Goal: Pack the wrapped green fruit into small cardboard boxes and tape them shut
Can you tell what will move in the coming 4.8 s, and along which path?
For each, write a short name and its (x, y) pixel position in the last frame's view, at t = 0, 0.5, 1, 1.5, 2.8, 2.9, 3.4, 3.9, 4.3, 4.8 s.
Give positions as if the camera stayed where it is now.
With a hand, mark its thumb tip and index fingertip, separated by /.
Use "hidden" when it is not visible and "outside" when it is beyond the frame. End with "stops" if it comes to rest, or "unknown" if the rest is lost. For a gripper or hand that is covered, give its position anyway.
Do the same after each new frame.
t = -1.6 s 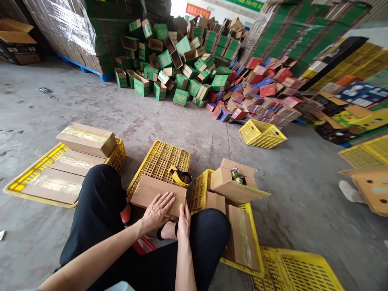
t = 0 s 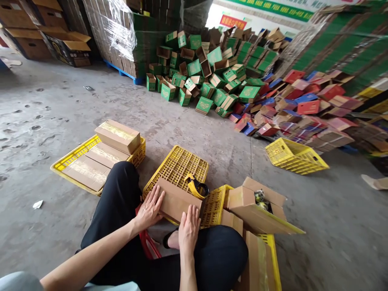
left hand: (161, 213)/(164, 192) (164, 217)/(170, 198) (165, 209)/(169, 192) (167, 216)/(166, 189) (161, 189)/(158, 179) (163, 192)/(159, 179) (164, 194)/(159, 175) (167, 211)/(172, 197) (168, 206)/(172, 194) (164, 208)/(164, 192)
right hand: (182, 213)/(188, 204) (173, 214)/(180, 203) (169, 205)/(175, 195) (184, 208)/(192, 202) (201, 204)/(202, 202) (194, 201)/(202, 203) (185, 201)/(201, 199) (172, 207)/(180, 197) (167, 213)/(170, 200) (175, 212)/(183, 202)

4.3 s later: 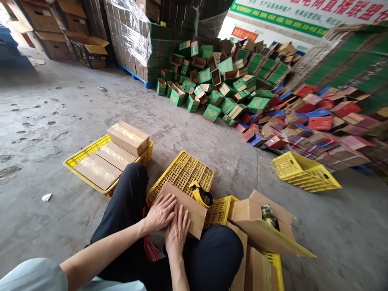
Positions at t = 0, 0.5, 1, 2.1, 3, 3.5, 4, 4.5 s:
small brown cardboard box: (181, 210) (181, 209) (181, 210) (180, 208) (181, 209) (182, 210) (182, 196) (188, 194)
left hand: (174, 213)/(178, 201) (170, 215)/(170, 198) (168, 211)/(165, 194) (169, 222)/(175, 201) (169, 218)/(181, 201) (167, 202)/(164, 185) (181, 192)/(181, 175) (199, 222)/(204, 201)
right hand: (172, 220)/(175, 207) (180, 219)/(188, 211) (186, 222)/(196, 216) (182, 224)/(193, 216) (175, 216)/(182, 206) (192, 225)/(203, 219) (197, 212)/(200, 208) (194, 212)/(198, 199)

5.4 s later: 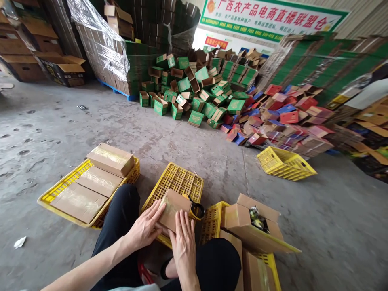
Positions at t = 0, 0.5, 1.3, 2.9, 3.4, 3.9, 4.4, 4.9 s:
left hand: (162, 226)/(165, 204) (161, 224)/(164, 205) (168, 232)/(172, 205) (173, 234)/(178, 210) (172, 232)/(177, 209) (172, 233)/(174, 206) (173, 232)/(170, 200) (163, 213)/(160, 192)
right hand: (170, 228)/(177, 212) (165, 227)/(168, 212) (170, 215)/(172, 204) unknown

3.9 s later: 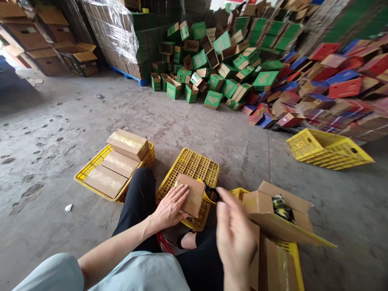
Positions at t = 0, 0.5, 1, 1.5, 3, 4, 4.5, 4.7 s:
small brown cardboard box: (189, 196) (187, 193) (187, 194) (185, 193) (185, 194) (200, 206) (184, 208) (184, 207)
left hand: (188, 215)/(190, 190) (189, 215)/(186, 185) (179, 197)/(175, 177) (177, 201)/(175, 182) (174, 202)/(173, 184) (185, 195)/(182, 197) (164, 201)/(162, 194) (166, 203)/(164, 191)
right hand: (211, 203)/(208, 192) (192, 203)/(191, 191) (192, 204)/(192, 192) (178, 190)/(176, 180) (176, 205)/(175, 191) (226, 217)/(229, 214) (202, 224)/(208, 220) (200, 220)/(205, 216)

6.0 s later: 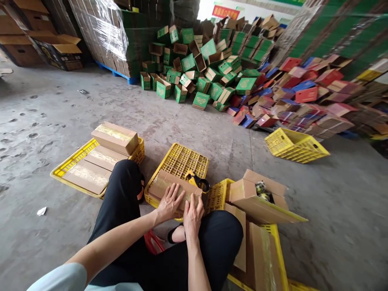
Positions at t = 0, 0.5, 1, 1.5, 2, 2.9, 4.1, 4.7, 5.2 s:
left hand: (180, 217)/(184, 191) (183, 215)/(187, 194) (182, 215)/(184, 191) (166, 193)/(163, 178) (175, 198)/(168, 181) (171, 191)/(165, 178) (171, 196)/(169, 184) (174, 199)/(174, 189) (162, 190)/(159, 178)
right hand: (187, 202)/(192, 194) (186, 205)/(189, 196) (188, 200)/(196, 192) (188, 200)/(197, 191) (188, 199)/(197, 191) (187, 199)/(197, 190) (174, 203)/(180, 194) stops

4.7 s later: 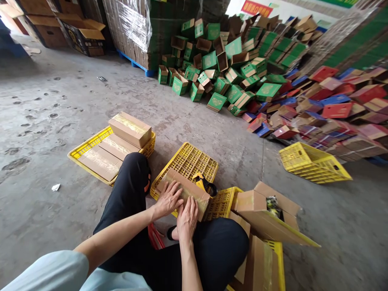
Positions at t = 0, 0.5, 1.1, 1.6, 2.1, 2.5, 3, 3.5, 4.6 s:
left hand: (183, 200)/(183, 190) (171, 189)/(169, 177) (164, 181)/(166, 176) (170, 187)/(167, 175) (172, 192)/(170, 178) (172, 194)/(170, 179) (173, 195)/(170, 180) (173, 195)/(173, 182) (188, 219)/(195, 208)
right hand: (182, 205)/(188, 196) (181, 203)/(189, 195) (166, 186)/(168, 177) (187, 204)/(191, 195) (199, 207)/(200, 200) (200, 208)/(202, 200) (196, 209)/(196, 202) (199, 206)/(211, 205) (201, 210)/(202, 204)

